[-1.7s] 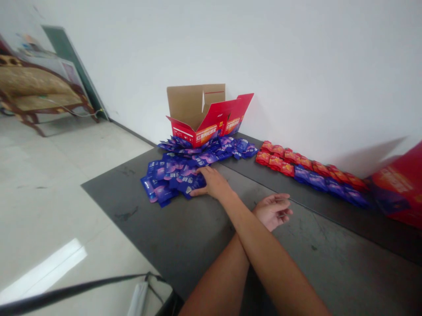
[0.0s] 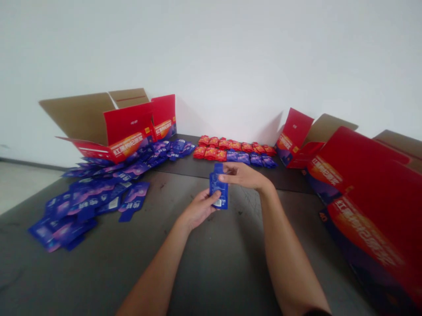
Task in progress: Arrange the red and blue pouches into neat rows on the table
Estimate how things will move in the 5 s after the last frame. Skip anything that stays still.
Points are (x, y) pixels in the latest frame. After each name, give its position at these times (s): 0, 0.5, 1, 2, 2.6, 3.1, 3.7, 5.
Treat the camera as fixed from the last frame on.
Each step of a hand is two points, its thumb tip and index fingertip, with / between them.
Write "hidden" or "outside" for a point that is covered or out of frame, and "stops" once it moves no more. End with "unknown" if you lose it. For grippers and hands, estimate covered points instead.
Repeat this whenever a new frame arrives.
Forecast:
blue pouch: (218, 189) (215, 190) (262, 155) (286, 175) (283, 171) (282, 169) (279, 164) (280, 165)
left hand: (221, 192)/(223, 190) (216, 189)/(219, 191) (210, 183)/(227, 188) (215, 188)/(229, 193) (217, 191)/(229, 194) (219, 193)/(229, 195) (222, 196)/(229, 196) (220, 190)/(220, 187)
right hand: (219, 180)/(215, 174) (226, 190)/(212, 187) (266, 154)/(263, 157) (281, 179)/(285, 172) (283, 176)/(280, 172) (284, 175)/(281, 173) (283, 171)/(279, 170) (131, 203)/(144, 182)

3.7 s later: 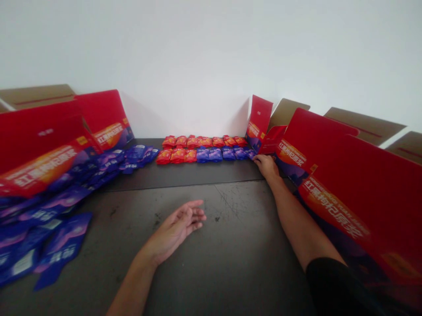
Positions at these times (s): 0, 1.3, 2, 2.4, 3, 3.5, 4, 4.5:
blue pouch: (65, 246) (70, 237) (120, 195) (269, 153) (257, 154) (253, 153) stops
left hand: (191, 208)/(201, 204) (189, 200)/(190, 195) (188, 209)/(188, 205) (191, 209)/(192, 200) stops
right hand: (256, 161)/(252, 160) (60, 252)/(84, 214) (117, 192)/(129, 182) (270, 160)/(272, 160) (257, 154)/(262, 154) (255, 152)/(259, 152) stops

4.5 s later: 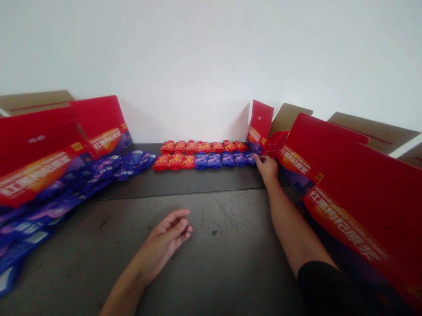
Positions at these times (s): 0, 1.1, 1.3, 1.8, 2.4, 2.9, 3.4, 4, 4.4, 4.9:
blue pouch: (6, 280) (6, 280) (6, 280) (11, 283) (13, 282) outside (11, 304) (32, 288) (156, 173) (167, 183)
right hand: (255, 156)/(260, 158) (20, 300)/(61, 262) outside/(4, 296) outside outside outside outside/(30, 279) (27, 306)/(56, 277) (150, 178)/(161, 177) (166, 185)/(172, 184)

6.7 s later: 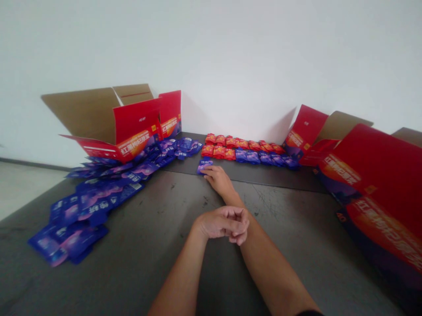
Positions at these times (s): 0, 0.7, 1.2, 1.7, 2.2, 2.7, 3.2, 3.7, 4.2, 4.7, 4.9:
blue pouch: (129, 190) (129, 190) (129, 190) (126, 197) (128, 214) (193, 161) (214, 168) (205, 167) stops
left hand: (244, 231)/(240, 226) (249, 216)/(242, 213) (242, 200)/(237, 199) (224, 190)/(222, 190) (238, 198)/(234, 194) (240, 202)/(237, 201) (245, 241)/(241, 231) (248, 238)/(240, 230) stops
right hand: (206, 176)/(200, 171) (225, 155)/(228, 163) (116, 204)/(119, 197) (120, 210)/(120, 191) (136, 218)/(136, 209) (197, 162)/(197, 169) (216, 165)/(215, 168) (207, 165)/(210, 163) (208, 164)/(209, 167) (207, 163)/(210, 166) (208, 161)/(212, 163)

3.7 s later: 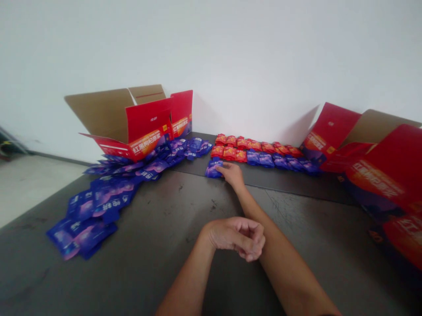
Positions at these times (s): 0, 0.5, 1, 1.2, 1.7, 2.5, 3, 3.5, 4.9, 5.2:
blue pouch: hidden hidden hidden hidden (106, 209) (103, 203) (105, 204) (173, 201) (237, 175) (233, 172)
left hand: (261, 255)/(251, 243) (263, 256)/(252, 244) (264, 257)/(252, 244) (265, 256)/(254, 245) (248, 208)/(240, 205) (233, 199)/(223, 201) (232, 200)/(223, 201) (230, 188)/(229, 193) (229, 187)/(225, 198) (240, 199)/(233, 206)
right hand: (217, 167)/(220, 165) (217, 166)/(219, 169) (216, 165)/(220, 168) (218, 163)/(222, 165) (206, 165)/(214, 174) (92, 217)/(113, 194) (111, 210)/(115, 204) (187, 184)/(177, 185) (242, 181)/(241, 184) (237, 176)/(237, 180)

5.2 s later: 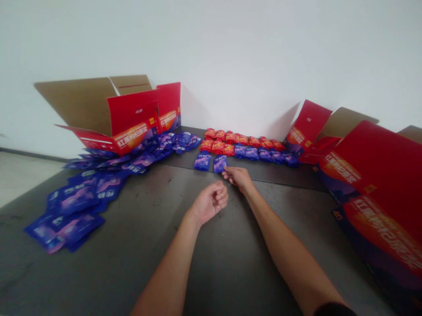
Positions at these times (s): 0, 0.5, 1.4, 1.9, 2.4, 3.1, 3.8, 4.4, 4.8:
blue pouch: (109, 185) (109, 185) (109, 185) (109, 185) (109, 185) (109, 185) (104, 187) (109, 194) (115, 195)
left hand: (224, 187)/(217, 194) (229, 196)/(223, 198) (231, 204)/(227, 200) (234, 206)/(228, 202) (235, 207)/(230, 203) (232, 188)/(226, 193) (218, 182)/(214, 187) stops
right hand: (224, 168)/(223, 172) (222, 168)/(222, 177) (216, 174)/(215, 168) (215, 173)/(213, 168) (214, 173)/(213, 167) (134, 212)/(138, 199) (100, 193)/(112, 185) (107, 201)/(120, 187) (115, 202)/(123, 198)

